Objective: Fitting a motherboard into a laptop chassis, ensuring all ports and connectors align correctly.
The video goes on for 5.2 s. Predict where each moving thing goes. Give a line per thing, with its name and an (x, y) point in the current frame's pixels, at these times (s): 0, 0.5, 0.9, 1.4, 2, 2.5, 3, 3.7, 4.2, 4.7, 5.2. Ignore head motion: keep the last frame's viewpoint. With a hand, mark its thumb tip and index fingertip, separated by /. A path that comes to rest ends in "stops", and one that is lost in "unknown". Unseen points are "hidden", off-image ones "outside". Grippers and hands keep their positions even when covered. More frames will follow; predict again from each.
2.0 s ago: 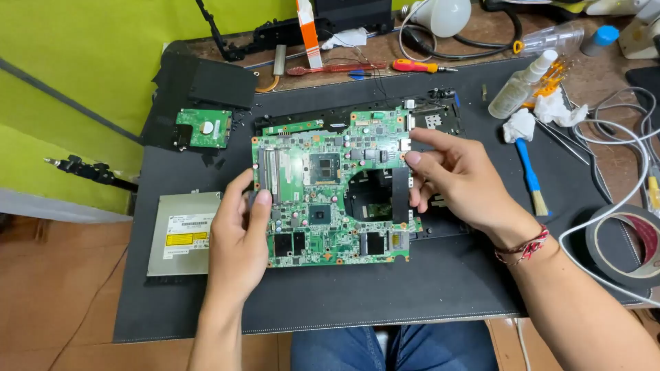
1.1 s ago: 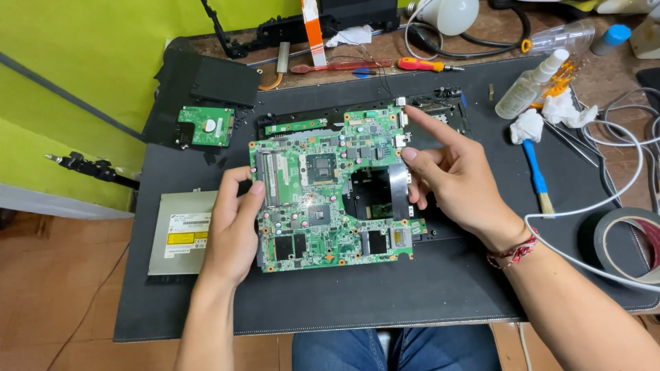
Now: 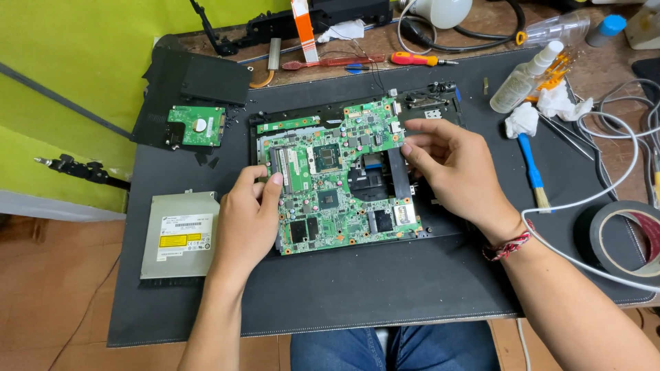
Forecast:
green laptop motherboard: (336, 179) (341, 177) (343, 176) (350, 179) (351, 182) (353, 182) (349, 182) (355, 182) stops
left hand: (277, 177)/(271, 175) (279, 175)/(275, 172) (279, 174)/(274, 168) (292, 178)/(281, 171) (294, 178)/(283, 172) (295, 178)/(285, 171) (287, 179)/(280, 173) (297, 179)/(288, 170) (295, 180)/(287, 172) (290, 182)/(281, 169) (286, 184)/(285, 166)
right hand: (407, 151)/(405, 127) (407, 154)/(408, 130) (410, 154)/(409, 130) (412, 158)/(414, 132) (413, 156)/(414, 131) (413, 159)/(416, 134) (407, 166)/(408, 135) (410, 166)/(415, 135) (409, 167)/(413, 137) (408, 165)/(420, 126) (429, 138)/(425, 133)

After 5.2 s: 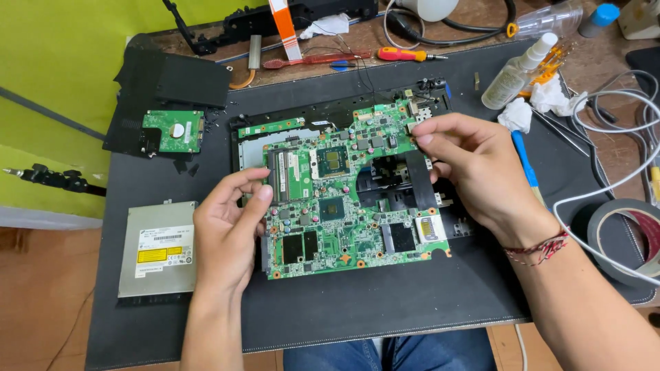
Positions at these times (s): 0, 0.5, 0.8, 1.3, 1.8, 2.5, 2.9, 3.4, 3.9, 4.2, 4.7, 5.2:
green laptop motherboard: (342, 191) (340, 182) (339, 184) (318, 130) (318, 146) (365, 85) (403, 103) (397, 117) (330, 60) (319, 61) (318, 58) (369, 75)
flat ribbon cable with blue tip: (363, 168) (363, 168) (363, 168) (363, 168) (363, 168) (363, 168) (363, 168) (363, 168) (363, 168) (362, 166) (360, 155) (361, 153)
left hand: (269, 191)/(268, 171) (248, 205)/(253, 168) (264, 202)/(260, 177) (256, 189)/(254, 181) (259, 184)/(259, 181) (301, 144)/(286, 121) (327, 136)/(323, 122) (331, 145)/(324, 127) (294, 123)/(278, 116) (284, 118)/(280, 113) (286, 116)/(272, 102) (303, 129)/(296, 119)
right hand: (420, 138)/(416, 133) (420, 145)/(415, 113) (428, 143)/(422, 128) (416, 141)/(433, 158) (411, 144)/(413, 158) (461, 102)/(470, 128) (468, 93)/(471, 115) (476, 105)/(480, 119) (398, 152)/(406, 139) (369, 177)/(361, 161) (373, 154)/(367, 145) (369, 149)/(369, 144)

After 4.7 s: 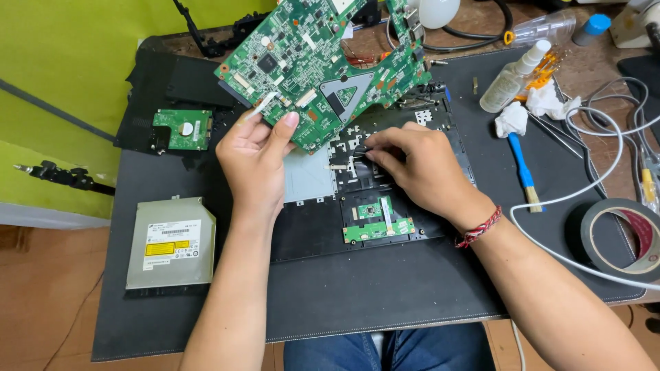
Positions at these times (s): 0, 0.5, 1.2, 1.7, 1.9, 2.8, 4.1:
green laptop motherboard: (324, 62) (371, 79) (394, 96) (400, 104) (399, 109) (392, 108) (346, 74)
left hand: (292, 116)/(279, 103) (308, 129)/(301, 120) (322, 135)/(319, 122) (325, 131)/(323, 116) (323, 132)/(319, 119) (314, 132)/(319, 120) (305, 128)/(300, 111)
right hand: (374, 154)/(368, 145) (370, 149)/(370, 144) (372, 154)/(369, 147) (371, 154)/(368, 149) (371, 154)/(366, 149) (371, 155)/(368, 149) (416, 118)/(428, 127)

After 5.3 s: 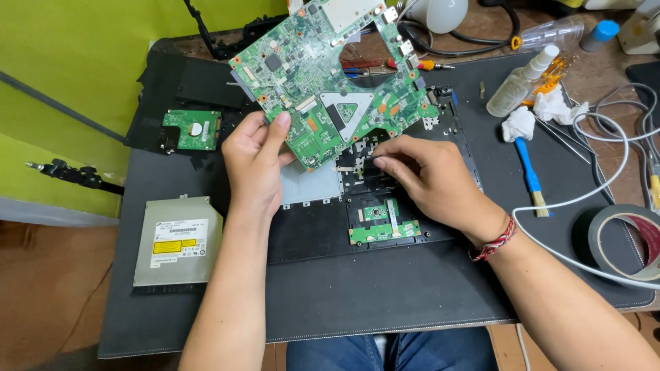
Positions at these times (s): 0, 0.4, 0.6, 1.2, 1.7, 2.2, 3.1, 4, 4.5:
green laptop motherboard: (330, 80) (343, 87) (355, 84) (375, 92) (378, 90) (375, 94) (332, 64) (401, 118) (415, 157)
left hand: (284, 118)/(283, 117) (293, 121)/(293, 119) (303, 123)/(301, 118) (316, 130)/(315, 123) (319, 127)/(319, 118) (316, 129)/(317, 122) (274, 114)/(276, 107) (334, 137)/(329, 111) (337, 159)/(349, 146)
right hand: (380, 158)/(371, 154) (383, 163)/(384, 152) (383, 163)/(385, 156) (378, 165)/(378, 159) (385, 165)/(382, 159) (385, 166)/(384, 160) (418, 125)/(411, 131) (515, 81)/(464, 89) (481, 111)/(462, 106)

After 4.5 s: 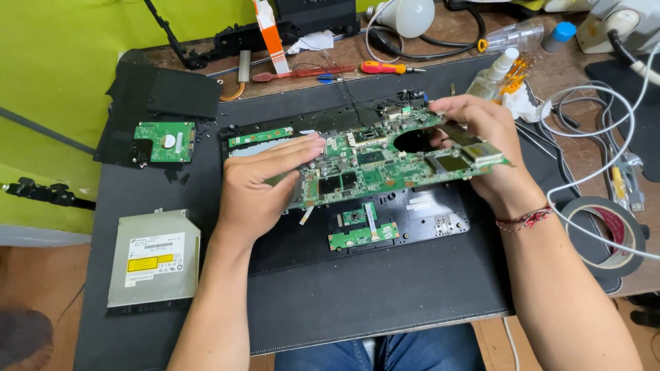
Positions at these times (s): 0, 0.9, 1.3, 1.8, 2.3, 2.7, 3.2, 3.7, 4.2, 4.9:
green laptop motherboard: (387, 161) (389, 169) (379, 169) (373, 176) (374, 176) stops
left hand: (309, 166)/(319, 153) (311, 183)/(332, 168) (300, 182)/(323, 169) (297, 196)/(321, 180) (299, 199)/(325, 183) (303, 200)/(327, 184) (306, 202)/(326, 187) (305, 203)/(325, 187) (305, 202)/(327, 184) (328, 221)/(312, 135)
right hand: (449, 113)/(432, 108) (444, 128)/(432, 117) (435, 125)/(443, 108) (424, 134)/(436, 115) (425, 133)/(436, 117) (424, 133)/(433, 120) (420, 142)/(429, 124) (420, 139)/(428, 124) (425, 139)/(430, 122) (428, 137)/(431, 128)

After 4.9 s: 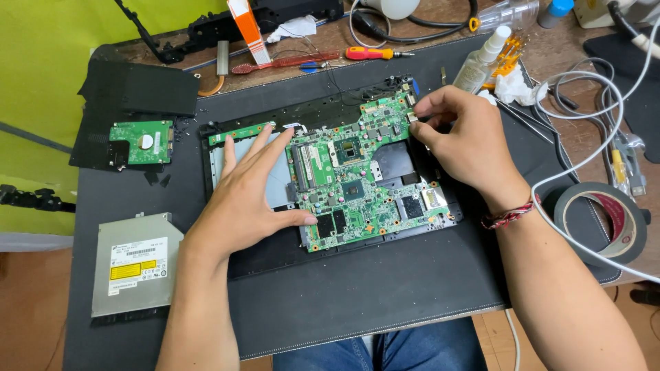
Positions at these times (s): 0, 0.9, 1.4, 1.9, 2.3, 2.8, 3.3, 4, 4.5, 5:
left hand: (312, 221)/(290, 130) (320, 219)/(296, 132) (321, 217)/(297, 135) (325, 217)/(301, 136) (319, 215)/(294, 135) (323, 211)/(298, 133) (328, 212)/(302, 134) (322, 209)/(299, 133) stops

